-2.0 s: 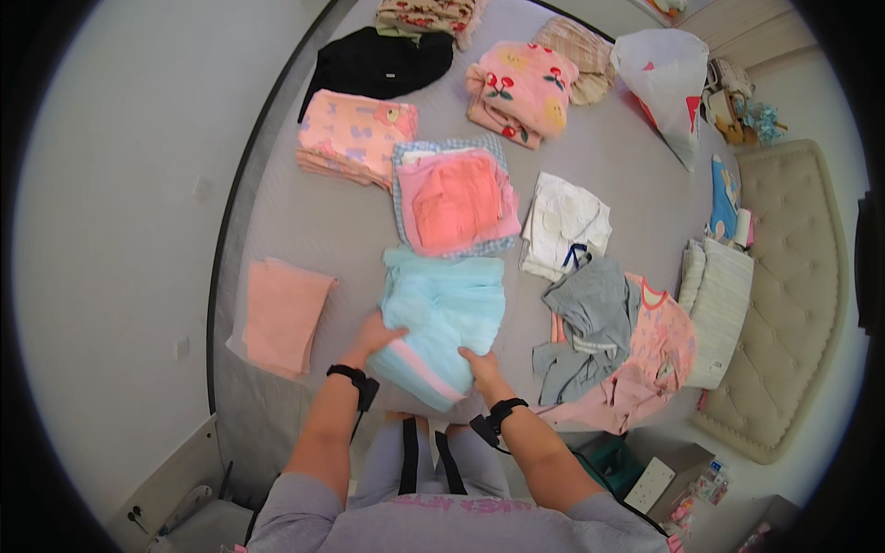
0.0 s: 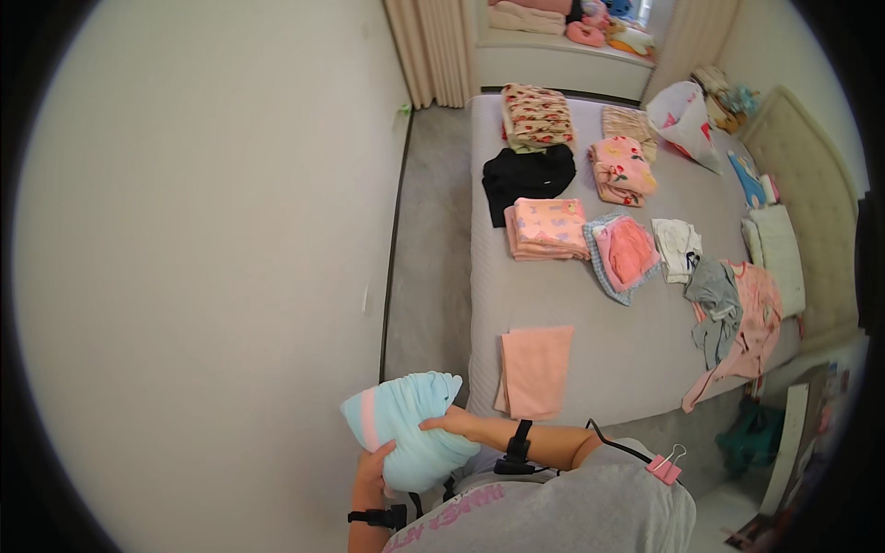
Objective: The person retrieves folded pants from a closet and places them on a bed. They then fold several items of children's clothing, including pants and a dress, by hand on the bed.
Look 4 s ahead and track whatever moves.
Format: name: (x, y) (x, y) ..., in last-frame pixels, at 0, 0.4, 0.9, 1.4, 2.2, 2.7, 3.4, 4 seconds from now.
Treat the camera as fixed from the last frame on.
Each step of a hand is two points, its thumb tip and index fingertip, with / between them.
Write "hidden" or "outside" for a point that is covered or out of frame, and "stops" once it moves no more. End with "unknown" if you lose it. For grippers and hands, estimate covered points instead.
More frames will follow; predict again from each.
folded light blue garment with pink stripe: (411, 429) (408, 280) (488, 174) (557, 97) (543, 128) stops
black garment with white print: (528, 177) (528, 177) (528, 177) (528, 177) (528, 177) (535, 170) (536, 236) (475, 533)
left hand: (393, 445)/(390, 429) (393, 276)/(392, 268) (477, 153)/(484, 157) (547, 80)/(557, 86) (540, 137)/(555, 125) (543, 123)/(551, 116) (558, 205)/(574, 241) (521, 538)/outside
right hand: (420, 425)/(416, 413) (421, 275)/(424, 270) (496, 173)/(506, 177) (549, 99)/(559, 110) (547, 173)/(562, 180) (533, 166)/(536, 173) (467, 247)/(503, 264) outside

